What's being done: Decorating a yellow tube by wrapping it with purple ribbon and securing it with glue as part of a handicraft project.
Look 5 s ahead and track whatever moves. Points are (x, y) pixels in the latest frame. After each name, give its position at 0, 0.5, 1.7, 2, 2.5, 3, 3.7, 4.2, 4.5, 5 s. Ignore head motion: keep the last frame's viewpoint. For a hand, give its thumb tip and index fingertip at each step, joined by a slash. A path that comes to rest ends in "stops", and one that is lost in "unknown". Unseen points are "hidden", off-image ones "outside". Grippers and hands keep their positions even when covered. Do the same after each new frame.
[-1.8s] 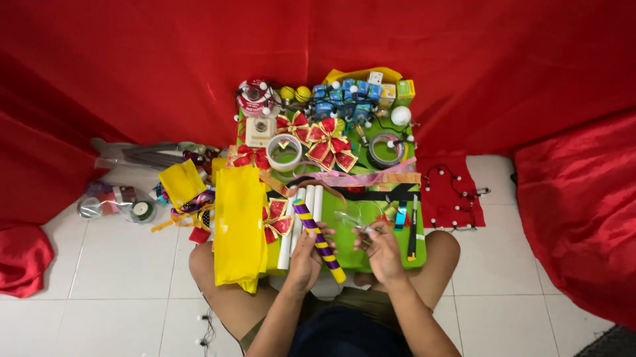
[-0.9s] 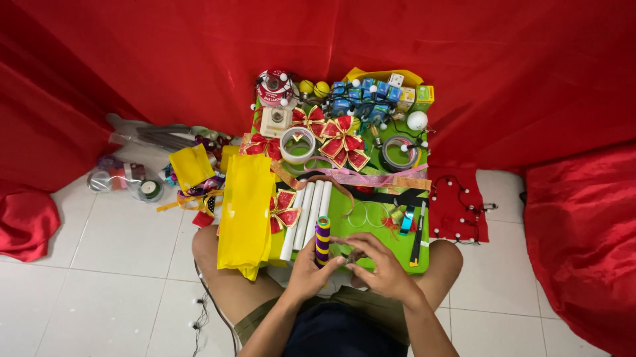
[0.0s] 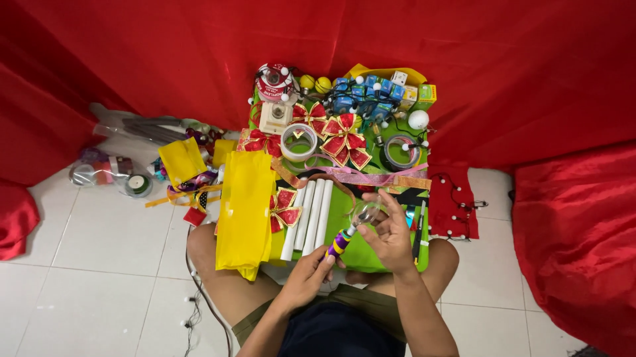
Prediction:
clear candle light bulb: (365, 215) (355, 214) (355, 215) (355, 216) (355, 217) (353, 214) (351, 215) (350, 213) (352, 215) (355, 216)
right hand: (361, 227)/(379, 192) (371, 215)/(366, 194) (363, 212)/(362, 190) (368, 212)/(360, 190) (356, 215)/(362, 189) (359, 219)/(358, 191) (352, 218)/(356, 192) (356, 218)/(358, 191) (358, 223)/(354, 198) (355, 225)/(362, 204)

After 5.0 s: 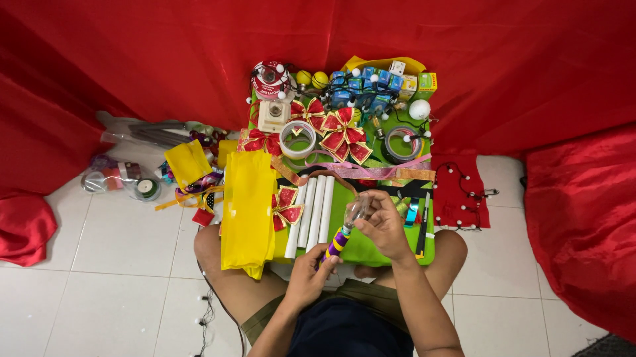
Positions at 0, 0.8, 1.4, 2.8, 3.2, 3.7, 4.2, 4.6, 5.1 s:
purple and yellow striped tube: (332, 251) (318, 231) (345, 238) (315, 243) (311, 247) (311, 247) (320, 239) (340, 235) (338, 230)
clear candle light bulb: (357, 211) (290, 171) (331, 172) (356, 222) (363, 220) (364, 217) (310, 180) (318, 170) (320, 161)
left hand: (337, 257)/(339, 258) (310, 225)/(324, 218) (310, 204)/(313, 189) (342, 238)/(339, 226) (346, 237)/(340, 226) (347, 238)/(340, 226) (318, 210)/(315, 203) (323, 201)/(323, 194) (330, 193)/(323, 195)
right hand: (357, 220)/(363, 198) (325, 268)/(327, 243) (349, 264)/(341, 248) (390, 238)/(390, 212) (366, 229)/(366, 204) (360, 226)/(370, 206) (333, 248)/(334, 213) (336, 257)/(328, 243) (343, 257)/(335, 238)

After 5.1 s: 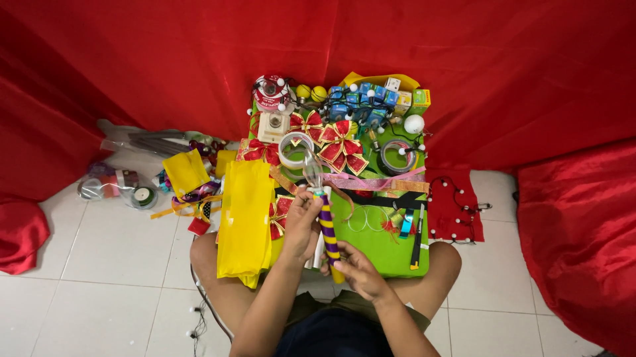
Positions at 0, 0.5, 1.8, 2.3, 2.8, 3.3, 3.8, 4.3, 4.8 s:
purple and yellow striped tube: (330, 238) (340, 217) (326, 208) (330, 213) (328, 212) (317, 222) (310, 230) (305, 230) (304, 230)
clear candle light bulb: (313, 171) (332, 159) (296, 159) (299, 160) (294, 161) (271, 165) (257, 178) (245, 185) (244, 184)
short orange ribbon: (408, 185) (408, 185) (408, 185) (407, 187) (413, 198) (372, 240) (347, 243) (343, 249) (338, 253)
left hand: (322, 201)/(316, 203) (340, 215)/(340, 198) (326, 216)/(319, 196) (331, 218)/(323, 199) (329, 217)/(320, 197) (318, 227)/(307, 207) (318, 231)/(307, 217) (321, 230)/(298, 219) (319, 227)/(293, 219)
right hand: (335, 265)/(327, 246) (342, 239)/(335, 226) (411, 210)/(414, 201) (418, 185)/(426, 186) (425, 201)/(430, 199) (376, 235)/(379, 231) (350, 240)/(353, 233) (339, 244)/(340, 239) (329, 260)/(333, 243)

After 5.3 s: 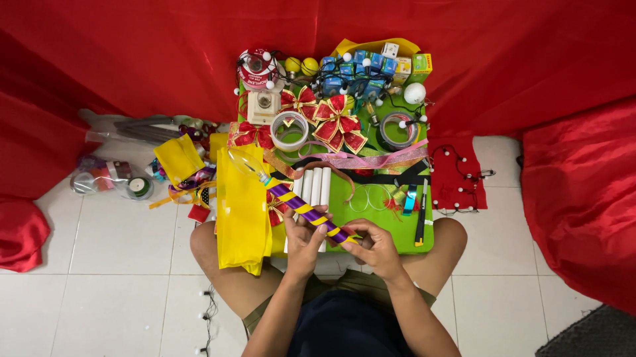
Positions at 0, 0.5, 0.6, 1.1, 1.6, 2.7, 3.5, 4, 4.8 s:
purple and yellow striped tube: (310, 214) (309, 216) (309, 217) (304, 221) (305, 218) (304, 215) (291, 211) (340, 219) (367, 217)
clear candle light bulb: (248, 167) (240, 170) (240, 171) (231, 182) (233, 179) (234, 182) (204, 201) (257, 220) (301, 220)
short orange ribbon: (353, 239) (346, 239) (347, 240) (338, 244) (336, 245) (334, 247) (387, 227) (387, 196) (418, 194)
left hand: (326, 227)/(304, 206) (325, 231)/(307, 205) (324, 231)/(305, 205) (327, 235)/(306, 210) (328, 228)/(304, 209) (322, 222)/(300, 207) (305, 216)/(290, 202) (362, 227)/(348, 209) (390, 261)/(378, 226)
right hand: (343, 247)/(345, 230) (346, 249)/(343, 233) (346, 251)/(344, 233) (340, 256)/(341, 241) (351, 250)/(338, 243) (337, 248)/(338, 242) (395, 241)/(397, 237) (393, 206)/(390, 202) (417, 195)/(417, 198)

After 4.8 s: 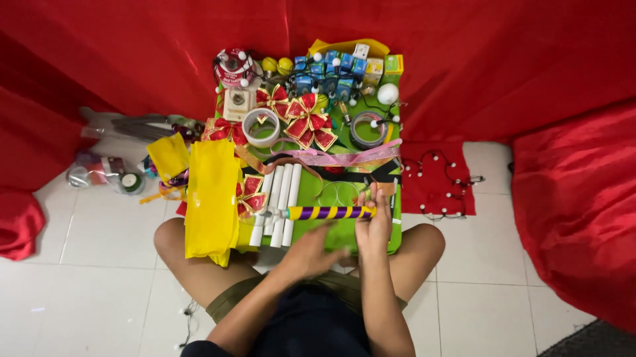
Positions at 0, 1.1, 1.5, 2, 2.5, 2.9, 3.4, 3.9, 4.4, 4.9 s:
purple and yellow striped tube: (331, 212) (271, 214) (280, 223) (282, 225) (283, 222) (284, 223) (283, 221) (280, 217) (275, 215) (275, 216)
clear candle light bulb: (265, 213) (196, 235) (203, 242) (203, 244) (203, 245) (205, 245) (206, 249) (203, 246) (198, 245) (198, 245)
short orange ribbon: (382, 190) (326, 221) (315, 209) (313, 206) (309, 209) (311, 216) (315, 220) stops
left hand: (345, 254)/(337, 220) (285, 218)/(289, 201) (288, 229)/(293, 212) (287, 232)/(295, 207) (292, 225)/(304, 203) (295, 226)/(309, 209) (290, 221)/(303, 203) stops
right hand: (380, 192)/(380, 195) (341, 207)/(329, 211) (314, 220)/(323, 206) (318, 230)/(326, 206) (317, 225)/(325, 205) (319, 225)/(326, 204) (320, 222)/(327, 208) (317, 219)/(325, 212) (318, 221)/(326, 216) (319, 222)/(321, 216)

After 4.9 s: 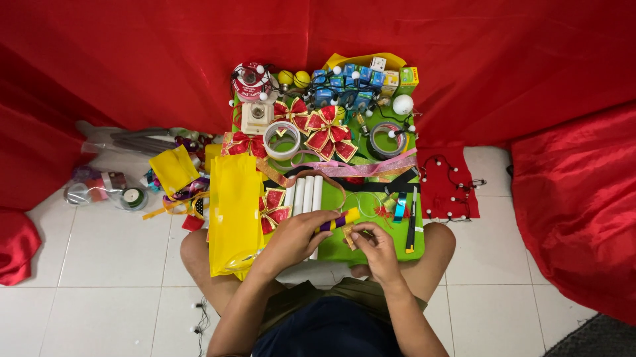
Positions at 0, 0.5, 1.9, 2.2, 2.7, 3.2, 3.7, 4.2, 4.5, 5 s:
purple and yellow striped tube: (315, 231) (320, 235) (326, 240) stops
clear candle light bulb: (240, 265) (246, 263) (249, 255) (249, 255) (248, 254) (249, 249) (252, 250) (252, 247) stops
short orange ribbon: (350, 237) (356, 243) (360, 249) (360, 250) (361, 247) (363, 247) (367, 247) (368, 245) (365, 242) (363, 241)
left hand: (331, 233)/(341, 217) (333, 238)/(345, 222) (339, 242)/(352, 230) (340, 243)/(352, 233) (342, 243)/(354, 235) (344, 240)/(355, 232) (346, 241)/(359, 236) (347, 242)/(360, 241) stops
right hand: (351, 235)/(353, 228) (360, 245)/(353, 233) (362, 246)/(359, 249) (363, 249)/(360, 251) (362, 248)/(359, 248) (364, 249)/(361, 249) (368, 251)/(364, 248) (369, 250)/(367, 248) stops

